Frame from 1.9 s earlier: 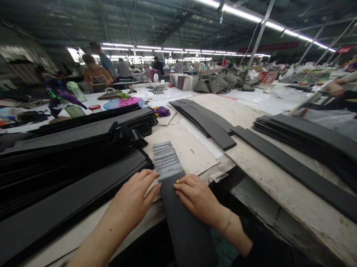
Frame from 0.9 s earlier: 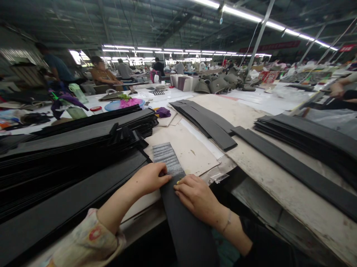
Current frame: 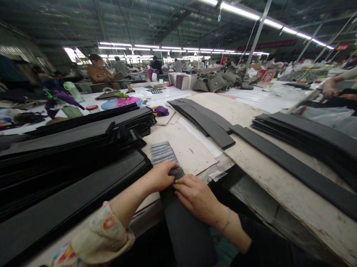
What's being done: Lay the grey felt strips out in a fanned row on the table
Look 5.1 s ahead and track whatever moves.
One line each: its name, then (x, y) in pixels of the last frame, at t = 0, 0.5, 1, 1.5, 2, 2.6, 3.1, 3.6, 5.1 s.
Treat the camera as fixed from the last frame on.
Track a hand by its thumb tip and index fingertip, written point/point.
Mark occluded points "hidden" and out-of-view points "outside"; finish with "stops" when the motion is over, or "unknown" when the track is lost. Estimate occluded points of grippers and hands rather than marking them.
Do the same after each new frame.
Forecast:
left hand: (172, 177)/(180, 169) (177, 174)/(182, 173) (177, 178)/(183, 174) (172, 177)/(176, 173) (170, 180)/(172, 180) (161, 185)/(163, 180) (156, 190)/(161, 184) (165, 172)/(168, 170) (170, 174)/(176, 169)
right hand: (177, 193)/(172, 190) (177, 193)/(173, 191) (177, 193)/(175, 191) (176, 191)/(175, 190) (175, 180)/(173, 177) (167, 184)/(166, 180) (172, 183)/(172, 179) (173, 184)/(173, 180) (175, 190)/(173, 186)

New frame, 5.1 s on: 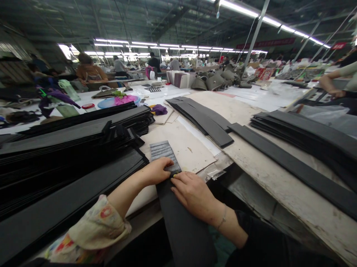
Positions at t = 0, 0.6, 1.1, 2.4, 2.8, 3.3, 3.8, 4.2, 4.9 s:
left hand: (168, 173)/(175, 168) (170, 173)/(179, 170) (169, 174)/(178, 171) (149, 186)/(160, 179) (153, 170)/(158, 166) (161, 169)/(162, 169) (168, 169)/(168, 166) (168, 172)/(173, 166) (171, 169)/(179, 166)
right hand: (173, 189)/(171, 185) (173, 189)/(171, 185) (176, 177)/(175, 159) (167, 180)/(169, 178) (167, 180)/(168, 178) (168, 180)/(169, 179) (170, 180)/(169, 179) (172, 187)/(169, 182) (172, 187)/(170, 183)

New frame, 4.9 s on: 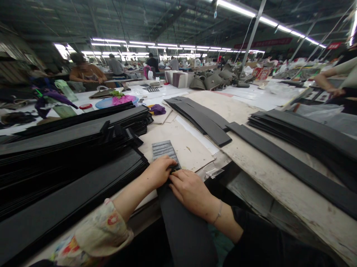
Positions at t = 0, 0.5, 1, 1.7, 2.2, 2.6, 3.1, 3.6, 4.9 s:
left hand: (170, 169)/(177, 166) (170, 170)/(176, 169) (158, 175)/(164, 170) (154, 179)/(165, 176) (152, 182)/(154, 176) (161, 179)/(157, 177) (160, 163)/(157, 173) (164, 169)/(160, 177) (169, 187)/(169, 172)
right hand: (171, 186)/(169, 182) (174, 176)/(176, 157) (169, 177)/(171, 163) (166, 178)/(169, 176) (167, 177)/(169, 175) (168, 178)/(167, 171) (168, 178)/(167, 167) (168, 178)/(167, 165) (187, 163)/(181, 152)

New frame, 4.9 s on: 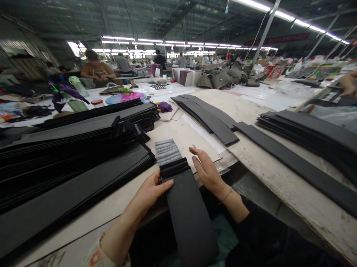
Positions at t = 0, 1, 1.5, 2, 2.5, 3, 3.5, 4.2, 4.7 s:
bunch of grey felt strips: (189, 211) (186, 212) (251, 189) (279, 175) (303, 164) stops
grey felt strips with staggered glued ends: (168, 151) (167, 150) (182, 192) (182, 194) (185, 204) (185, 204) (185, 203) (185, 204) (184, 205)
left hand: (176, 182)/(176, 168) (173, 181)/(173, 172) (170, 176)/(173, 177) (174, 187)/(177, 184) (176, 197)/(182, 193) (178, 187)/(181, 177) (176, 187)/(178, 178) (174, 189)/(179, 181) (168, 170)/(172, 165)
right hand: (193, 160)/(188, 149) (194, 193)/(186, 192) (241, 237)/(222, 224) unknown

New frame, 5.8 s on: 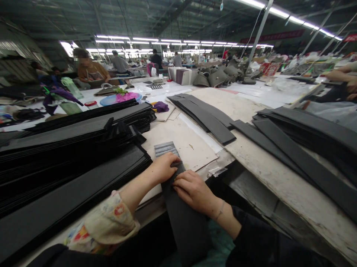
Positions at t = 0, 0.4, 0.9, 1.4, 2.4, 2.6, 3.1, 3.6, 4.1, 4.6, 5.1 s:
left hand: (175, 168)/(181, 163) (176, 173)/(183, 170) (175, 172)/(178, 172) (163, 178)/(167, 173) (160, 168)/(160, 169) (166, 161)/(164, 164) (175, 165)/(179, 159) (176, 168)/(181, 168) (166, 172)/(168, 167) (165, 175)/(167, 172) (155, 168)/(160, 165)
right hand: (176, 189)/(172, 188) (179, 186)/(173, 185) (181, 172)/(174, 160) (171, 176)/(168, 170) (175, 177)/(174, 174) (175, 176)/(174, 173) (176, 176)/(174, 173) (178, 177)/(175, 174) (174, 172)/(175, 167) (170, 172)/(170, 171) (172, 175)/(173, 172)

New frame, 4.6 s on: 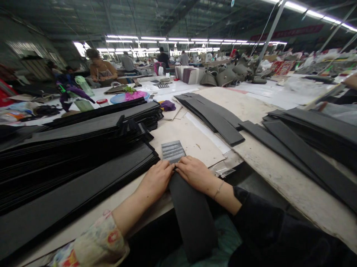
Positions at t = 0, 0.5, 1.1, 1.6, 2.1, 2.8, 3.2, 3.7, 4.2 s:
grey felt strips with staggered glued ends: (190, 205) (188, 207) (188, 207) (190, 206) (191, 206) (189, 206) (189, 205) (190, 211) (192, 212)
left hand: (173, 172)/(175, 170) (164, 166)/(168, 162) (178, 163)/(176, 163) (178, 163)/(184, 158) (179, 168)/(186, 165) (171, 172)/(174, 164) (172, 172)/(175, 170) (165, 177)/(170, 177) (169, 166)/(168, 169)
right hand: (177, 170)/(178, 169) (180, 172)/(180, 170) (181, 176)/(181, 173) (182, 176)/(182, 172) (185, 172)/(185, 161) (180, 170)/(179, 162) (175, 171)/(176, 170) (178, 176)/(177, 172) (179, 178)/(177, 172)

